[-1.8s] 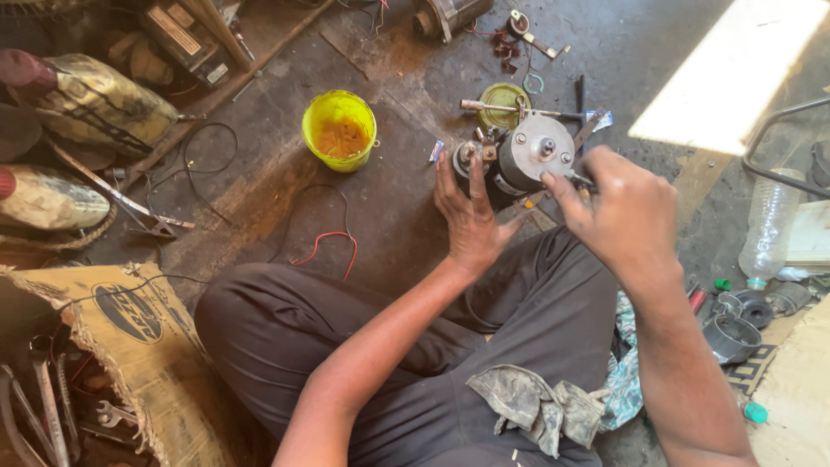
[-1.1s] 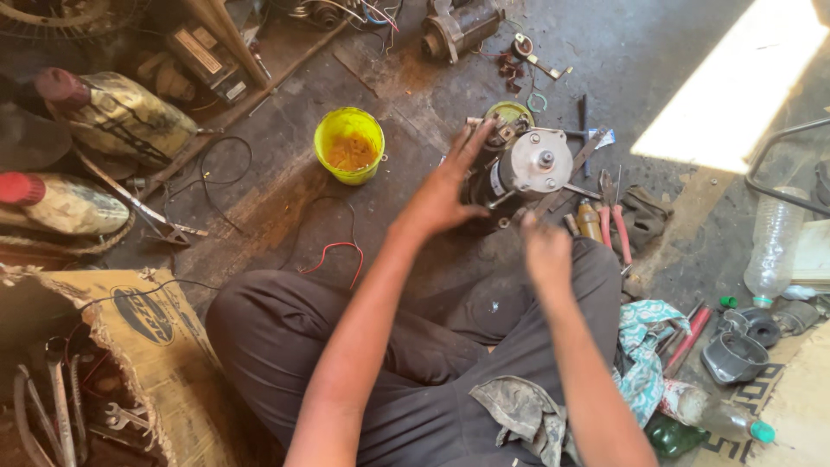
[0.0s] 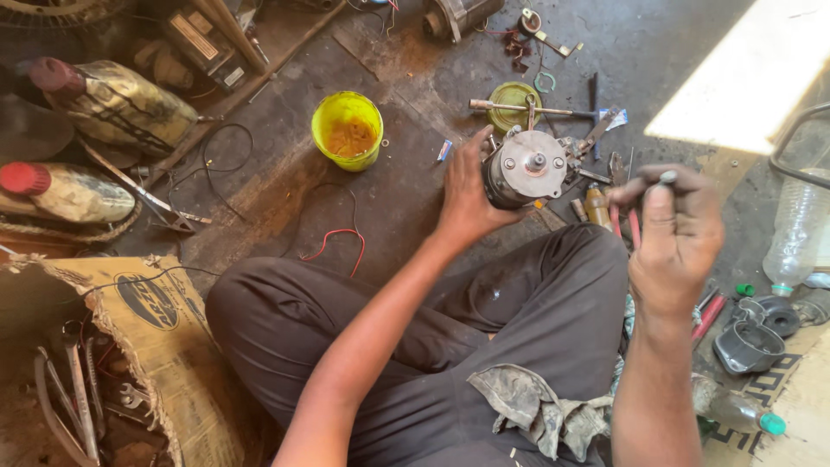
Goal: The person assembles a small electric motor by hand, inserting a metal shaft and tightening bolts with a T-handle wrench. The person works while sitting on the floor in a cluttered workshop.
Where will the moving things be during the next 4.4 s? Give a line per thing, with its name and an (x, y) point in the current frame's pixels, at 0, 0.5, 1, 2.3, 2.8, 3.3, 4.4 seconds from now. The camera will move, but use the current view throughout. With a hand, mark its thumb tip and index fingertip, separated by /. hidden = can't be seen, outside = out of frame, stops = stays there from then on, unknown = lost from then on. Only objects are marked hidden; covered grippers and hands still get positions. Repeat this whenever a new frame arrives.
black electric motor with silver end cap: (524, 169) (526, 172) (528, 170) (531, 168) (551, 167) (548, 166) (493, 170)
long steel through-bolt: (635, 188) (601, 181) (572, 184) (571, 185) hidden hidden hidden
left hand: (527, 211)/(483, 129) (535, 213)/(488, 143) (534, 214)/(491, 143) (538, 213)/(497, 141) (566, 204)/(523, 126) (564, 203)/(522, 135) (501, 203)/(470, 139)
right hand: (658, 186)/(657, 180) (620, 167)/(630, 164) (567, 193)/(574, 181) (556, 185)/(581, 186) unknown

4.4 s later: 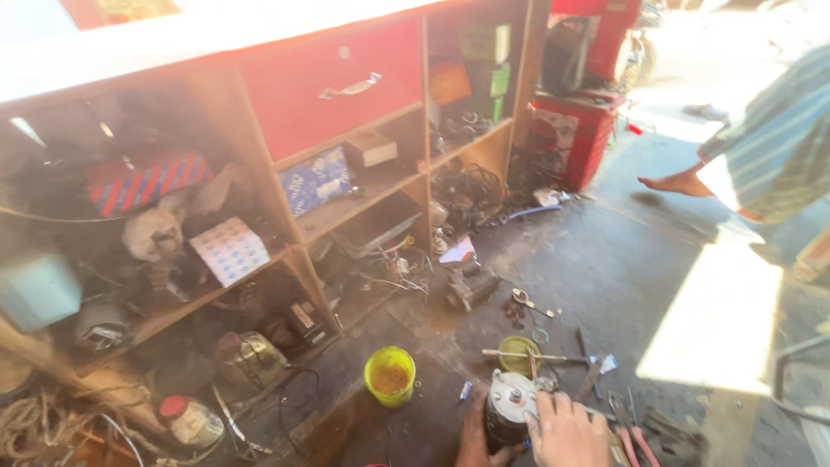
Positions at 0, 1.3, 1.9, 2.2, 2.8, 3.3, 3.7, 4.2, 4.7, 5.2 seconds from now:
black electric motor with silver end cap: (510, 409) (513, 401) (513, 401) (518, 406) (512, 404) (517, 407) (513, 418) (511, 434) stops
long T-handle wrench: hidden outside outside outside outside outside outside (663, 355) (635, 338) (610, 333)
left hand: (525, 443)/(487, 381) outside (538, 466)/(462, 411) (543, 439)/(497, 382) (494, 439)/(508, 372) (496, 419)/(518, 373) (543, 412)/(548, 369) (560, 420)/(562, 377) (562, 401)/(553, 389) (574, 402)/(552, 384)
right hand: (532, 416)/(542, 403) outside outside outside outside outside outside (684, 335)/(684, 326) (640, 330)/(625, 307) (598, 319)/(612, 303)

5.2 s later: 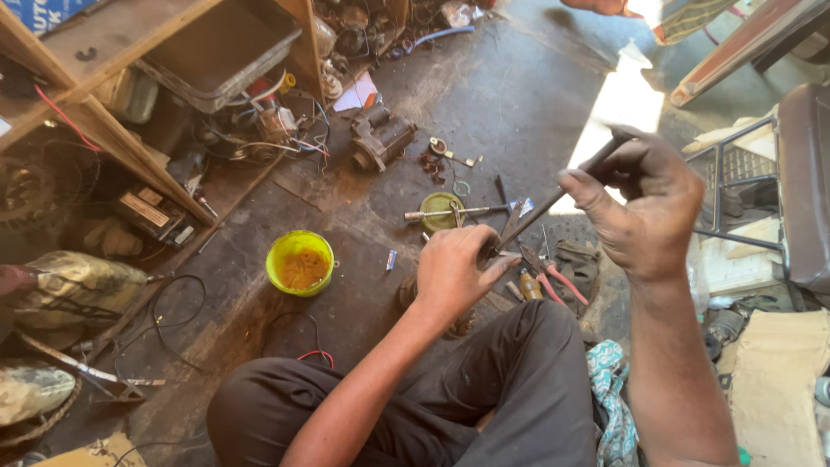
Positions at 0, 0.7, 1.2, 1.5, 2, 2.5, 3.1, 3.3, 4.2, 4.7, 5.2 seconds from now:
long T-handle wrench: (571, 185) (582, 168) (578, 171) (556, 199) (587, 184) (584, 179) (584, 190) (588, 196) (585, 209) (579, 191) (590, 201)
left hand: (515, 259)/(491, 245) (522, 250)/(517, 225) (517, 252)/(526, 217) (510, 253)/(511, 235) (508, 259)/(509, 241) stops
right hand: (567, 171)/(585, 149) (579, 172)/(581, 159) (578, 182)/(570, 163) (558, 186)/(581, 168) (705, 150)/(637, 121) (651, 137)/(661, 91) (666, 138)/(658, 96) (670, 147)/(663, 108) (673, 162)/(668, 137) (651, 148)/(653, 125) (703, 149)/(674, 112)

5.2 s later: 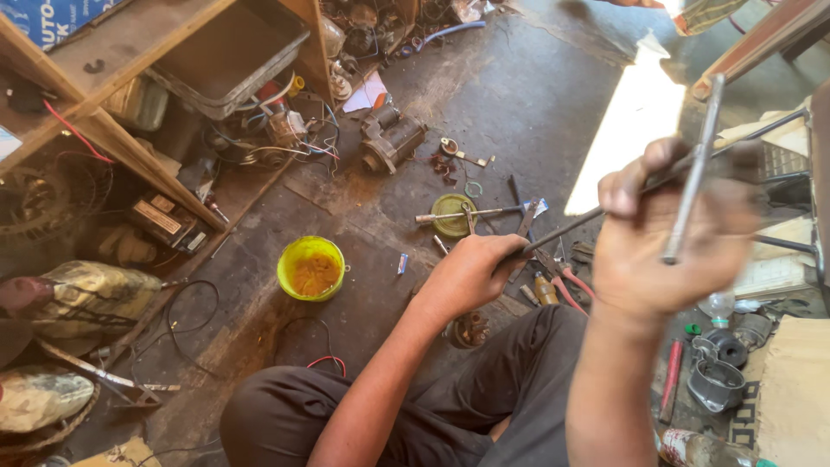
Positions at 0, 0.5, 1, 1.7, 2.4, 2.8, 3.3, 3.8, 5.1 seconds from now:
long T-handle wrench: (610, 208) (614, 219) (611, 215) (606, 221) (590, 204) (575, 194) (581, 208) (588, 207) (600, 243)
right hand: (735, 154)/(702, 115) (704, 175)/(685, 120) (708, 160)/(705, 102) (724, 161)/(665, 127) (630, 152)/(644, 116) (662, 159)/(662, 96) (672, 164)/(675, 144) (653, 161)/(647, 134) (713, 207)/(632, 177)

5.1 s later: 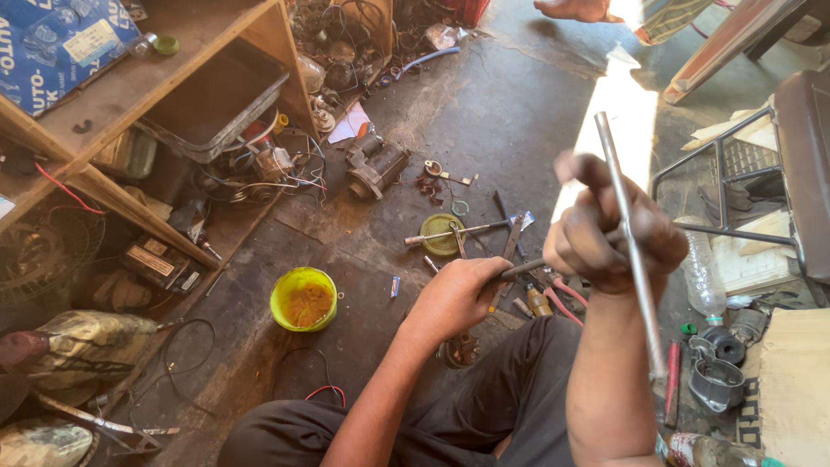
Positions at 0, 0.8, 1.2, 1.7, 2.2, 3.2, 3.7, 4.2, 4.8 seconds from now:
black electric motor with silver end cap: (458, 342) (458, 342) (458, 342) (458, 342) (458, 342) (451, 301) stops
long T-handle wrench: (571, 257) (565, 219) (563, 222) (556, 225) (552, 250) (514, 219) (497, 213) (509, 191) (493, 188)
left hand: (499, 283)/(508, 269) (500, 281)/(509, 265) (502, 281)/(508, 267) (505, 281)/(513, 266) (485, 332)/(425, 267) (452, 283)/(444, 254) (457, 272)/(451, 255) (462, 272)/(453, 245) (469, 244)/(475, 222)
right hand: (671, 215)/(592, 192) (622, 155)/(594, 131) (623, 191)/(616, 155) (632, 162)/(598, 172) (635, 199)/(591, 181) (646, 149)/(577, 170) (606, 129)/(554, 173) (521, 153)/(523, 162) (509, 192)/(482, 166)

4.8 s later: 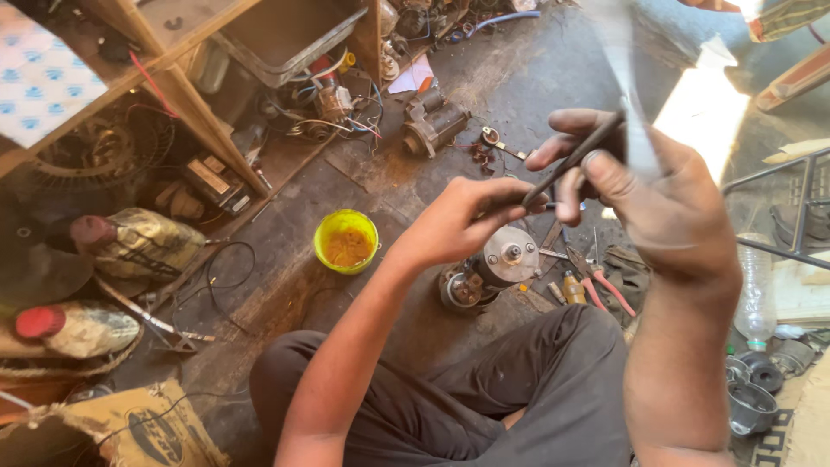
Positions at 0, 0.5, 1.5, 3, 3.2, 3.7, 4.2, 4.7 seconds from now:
long T-handle wrench: (577, 153) (581, 168) (576, 164) (575, 167) (566, 178) (580, 191) (573, 199) (561, 199)
left hand: (526, 213)/(537, 191) (542, 214)/(553, 186) (541, 215)/(548, 187) (530, 217)/(534, 203) (522, 240)/(523, 203) (492, 292)/(471, 232) stops
right hand: (594, 159)/(569, 127) (593, 157)/(582, 128) (589, 156)/(574, 141) (604, 149)/(612, 111) (666, 123)/(664, 80) (703, 113)/(631, 68) (707, 109)/(602, 89) (658, 114)/(574, 90)

